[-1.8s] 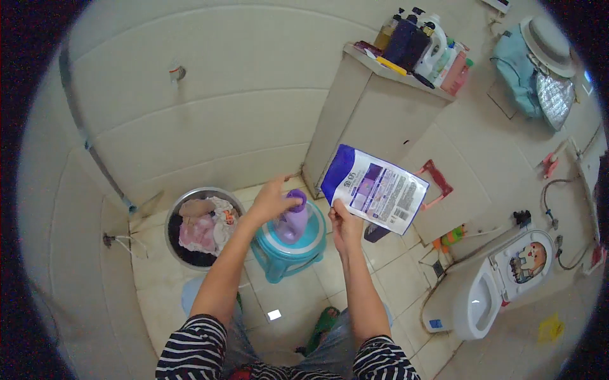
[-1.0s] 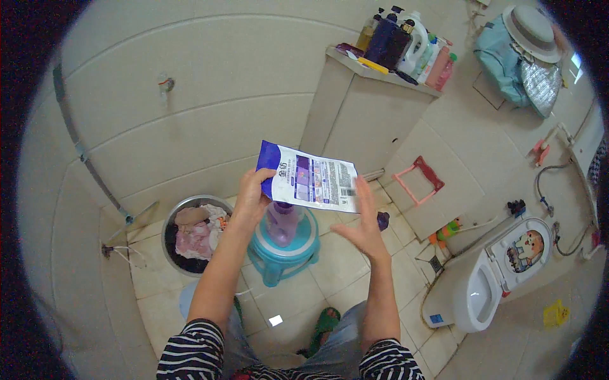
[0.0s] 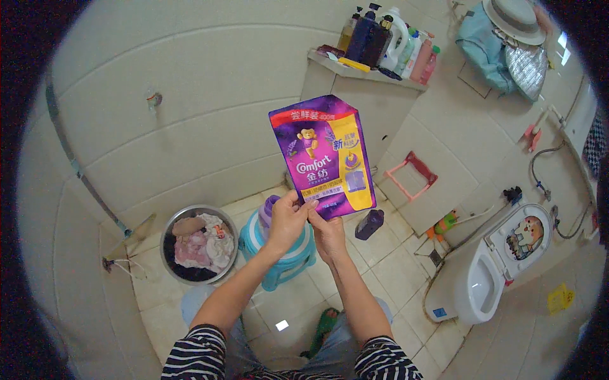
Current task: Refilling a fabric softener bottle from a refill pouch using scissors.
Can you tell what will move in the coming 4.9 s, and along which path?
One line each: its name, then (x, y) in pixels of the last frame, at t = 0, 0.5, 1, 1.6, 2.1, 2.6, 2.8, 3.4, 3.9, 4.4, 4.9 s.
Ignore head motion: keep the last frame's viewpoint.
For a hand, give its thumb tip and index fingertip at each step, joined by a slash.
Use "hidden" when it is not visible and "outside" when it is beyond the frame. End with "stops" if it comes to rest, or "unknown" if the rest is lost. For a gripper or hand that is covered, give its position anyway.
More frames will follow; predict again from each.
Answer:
purple fabric softener refill pouch: (324, 157) (315, 156) (318, 160) (304, 171) (299, 176) (297, 179) (328, 169) (316, 187) (307, 187) (320, 188) (313, 196)
left hand: (315, 202)/(316, 192) (307, 201)/(307, 192) (305, 198)/(306, 194) (295, 191)/(298, 192) (281, 180)/(287, 183) (285, 180)/(291, 183) (270, 170)/(271, 161) (274, 183)/(271, 170) (273, 172)/(264, 156) (334, 187)/(333, 180) (304, 176)/(299, 171)
right hand: (313, 210)/(312, 200) (328, 201)/(324, 191) (339, 202)/(336, 193) (330, 207)/(329, 197) (304, 215)/(305, 203) (340, 212)/(337, 193) (348, 204)/(347, 196) (347, 204)/(343, 201) (343, 198)/(339, 195) (334, 194)/(334, 189) (346, 191)/(343, 187)

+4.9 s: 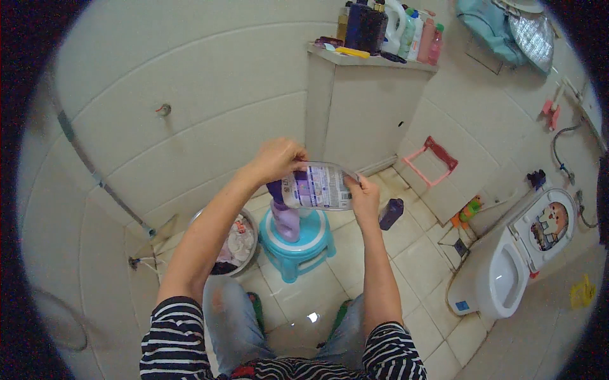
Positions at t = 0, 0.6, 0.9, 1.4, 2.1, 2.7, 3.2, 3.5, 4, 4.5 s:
purple fabric softener refill pouch: (314, 186) (314, 184) (310, 186) (309, 187) (315, 176) (312, 175) (319, 174) (313, 175) (315, 179) (315, 181)
left hand: (303, 168)/(299, 163) (296, 174)/(294, 162) (313, 183)/(313, 171) (292, 184)/(291, 177) (288, 178)/(285, 169) stops
right hand: (348, 180)/(345, 176) (349, 180)/(348, 176) (345, 183)/(342, 176) (345, 183)/(345, 176) (341, 182)/(341, 173) (356, 178)/(349, 173) (334, 184)/(336, 175) (325, 186)/(330, 176) (311, 191)/(317, 182) (303, 194)/(309, 184)

